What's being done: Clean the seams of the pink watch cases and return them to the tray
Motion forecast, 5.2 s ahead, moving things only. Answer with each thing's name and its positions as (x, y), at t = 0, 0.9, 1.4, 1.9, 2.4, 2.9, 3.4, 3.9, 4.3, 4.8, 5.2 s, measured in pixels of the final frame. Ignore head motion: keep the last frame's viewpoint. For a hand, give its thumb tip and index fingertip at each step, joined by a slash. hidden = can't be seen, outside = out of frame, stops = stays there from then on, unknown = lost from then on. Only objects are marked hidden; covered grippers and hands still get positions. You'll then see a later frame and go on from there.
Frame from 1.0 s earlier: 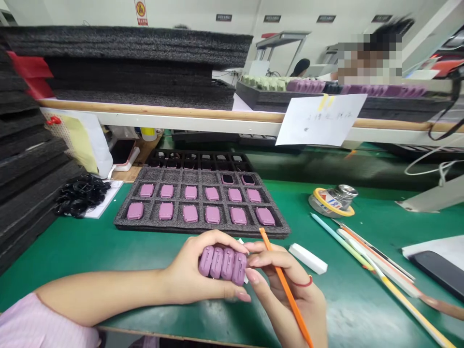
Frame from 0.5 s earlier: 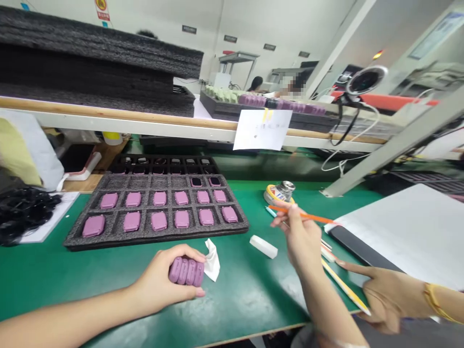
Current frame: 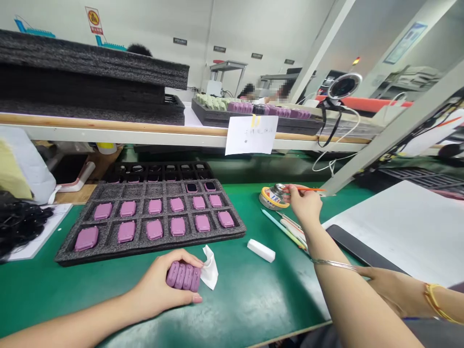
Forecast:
orange pointed stick: (306, 189) (227, 253) (226, 244) (225, 243) (224, 242) (224, 246) (225, 246) (226, 248) (227, 249) (229, 247) (236, 259)
left hand: (202, 304)/(198, 271) (206, 296)/(197, 264) (207, 292)/(198, 263) (206, 294)/(201, 262) (204, 292)/(197, 262) stops
right hand: (289, 180)/(291, 180) (205, 259)/(208, 266) (211, 245)/(211, 252) unknown

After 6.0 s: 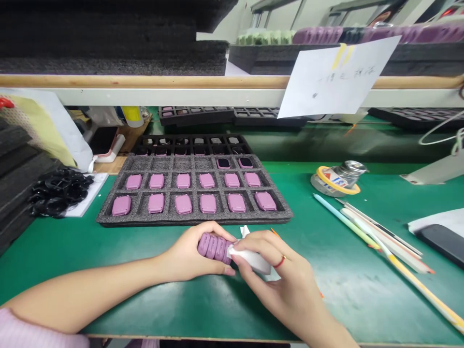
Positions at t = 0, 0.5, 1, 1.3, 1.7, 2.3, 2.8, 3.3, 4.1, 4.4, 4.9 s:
white sponge block: (254, 262) (261, 247) (252, 256) (256, 252) (254, 252) (252, 254) (254, 250) (254, 253) (320, 237) stops
white wiping cloth: (244, 235) (244, 235) (244, 235) (244, 235) (244, 235) (244, 235) (244, 235) (244, 235) (243, 252) (232, 254) (254, 225)
right hand: (239, 253)/(235, 251) (244, 239)/(243, 238) (238, 247)/(236, 243) (242, 243)/(239, 241) (239, 245)/(238, 242) (239, 249)/(237, 244) (242, 247)/(237, 245) (241, 246)/(236, 241) (248, 241)/(240, 238) (242, 247)/(239, 250) (259, 228)/(256, 230)

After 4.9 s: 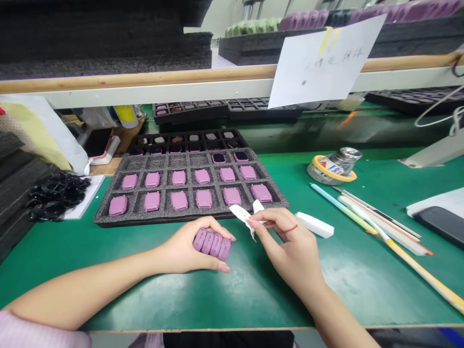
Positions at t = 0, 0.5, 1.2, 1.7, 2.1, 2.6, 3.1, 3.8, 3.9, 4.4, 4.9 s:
white sponge block: (315, 225) (315, 225) (315, 225) (314, 224) (364, 164) (363, 147) (246, 256) (247, 252) (249, 244) (246, 263) (247, 256)
white wiping cloth: (246, 217) (237, 227) (234, 233) (237, 230) stops
right hand: (254, 220)/(251, 223) (244, 230)/(239, 232) (240, 235)/(235, 238) (304, 220)/(304, 213) (353, 158)/(357, 160) (358, 130)/(341, 136) (237, 249)/(228, 246) (238, 246)/(232, 242) (239, 244)/(233, 241) (238, 250)/(230, 247) (238, 247)/(232, 243)

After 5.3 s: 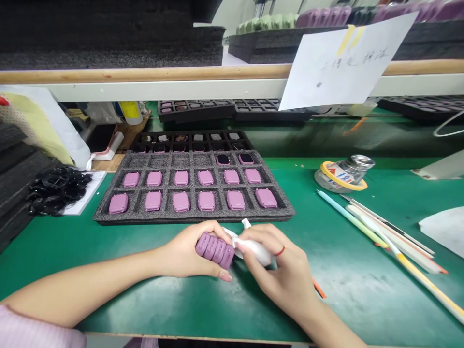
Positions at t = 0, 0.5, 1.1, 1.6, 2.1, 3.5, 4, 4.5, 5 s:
stack of pink watch cases: (215, 250) (214, 250) (213, 249) (214, 249) (213, 249) (208, 244) (210, 252) (215, 259) (210, 257)
white sponge block: (254, 251) (254, 252) (317, 227) (315, 218) stops
white wiping cloth: (239, 233) (239, 233) (239, 233) (255, 237) (251, 251) (249, 243) stops
white and yellow toothbrush: (409, 269) (409, 269) (409, 269) (409, 269) (409, 269) (409, 269) (421, 249) (302, 282) (310, 258)
left hand: (234, 285)/(227, 246) (236, 282)/(227, 244) (233, 284)/(226, 244) (233, 285)/(227, 246) (234, 282)/(224, 245) (232, 271)/(221, 231) (239, 286)/(227, 242) (242, 293)/(231, 248) (240, 292)/(228, 247)
right hand: (244, 244)/(241, 241) (241, 247)/(238, 247) (301, 218)/(303, 217) (256, 239)/(260, 249) (247, 244)/(245, 246) (353, 233)/(346, 221) (399, 257)/(402, 260) (298, 282)/(284, 264) (298, 272)/(280, 256)

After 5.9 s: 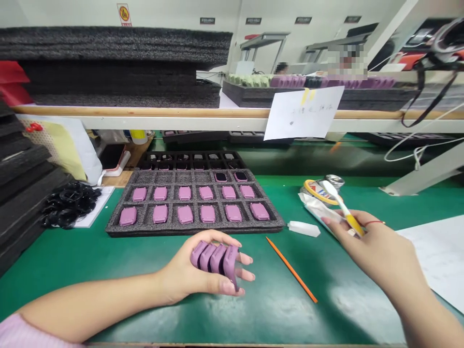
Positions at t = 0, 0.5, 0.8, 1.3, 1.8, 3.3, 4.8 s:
stack of pink watch cases: (216, 260) (220, 275) (221, 273) (214, 258) (213, 252) (215, 242) (218, 251)
white wiping cloth: (319, 208) (309, 218) stops
white and yellow toothbrush: (349, 217) (293, 280) (301, 270) (303, 262) (310, 246) stops
left hand: (238, 297)/(235, 249) (241, 320)/(242, 264) (242, 319)/(239, 251) (239, 289)/(231, 238) (238, 276)/(225, 236) (244, 265)/(228, 233) (243, 283)/(230, 230)
right hand: (320, 213)/(332, 226) (290, 283)/(283, 293) (294, 279)/(286, 274) (299, 261)/(298, 256) (232, 240)/(210, 223) (208, 253)/(218, 203) (210, 282)/(222, 210)

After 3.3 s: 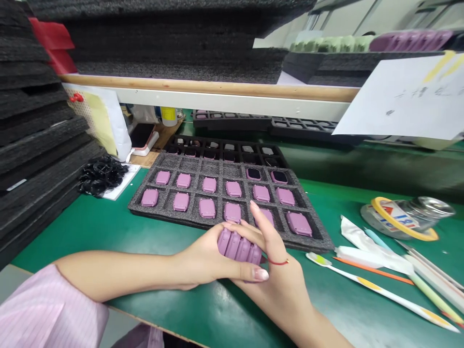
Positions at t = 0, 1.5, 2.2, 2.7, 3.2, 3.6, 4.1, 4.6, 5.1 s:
stack of pink watch cases: (239, 248) (242, 261) (243, 272) (229, 247) (232, 254) (233, 256) (230, 250) (229, 247) (233, 254)
clear protective screen film: hidden hidden hidden hidden (243, 263) (245, 261) (244, 255) (240, 250) (268, 241)
left hand: (276, 289)/(257, 241) (269, 307)/(261, 238) (255, 292)/(267, 260) (236, 228)/(255, 240) (234, 225)/(258, 252) (234, 227)/(256, 248) (234, 225)/(252, 237) (230, 219)/(248, 241) (234, 225)/(256, 244)
right hand: (227, 256)/(252, 205) (228, 293)/(259, 215) (299, 221)/(273, 205) (236, 265)/(249, 256) (249, 275)/(262, 258) (267, 246)/(270, 254) (270, 290)/(258, 271) (240, 262)/(244, 252) (282, 244)/(286, 248)

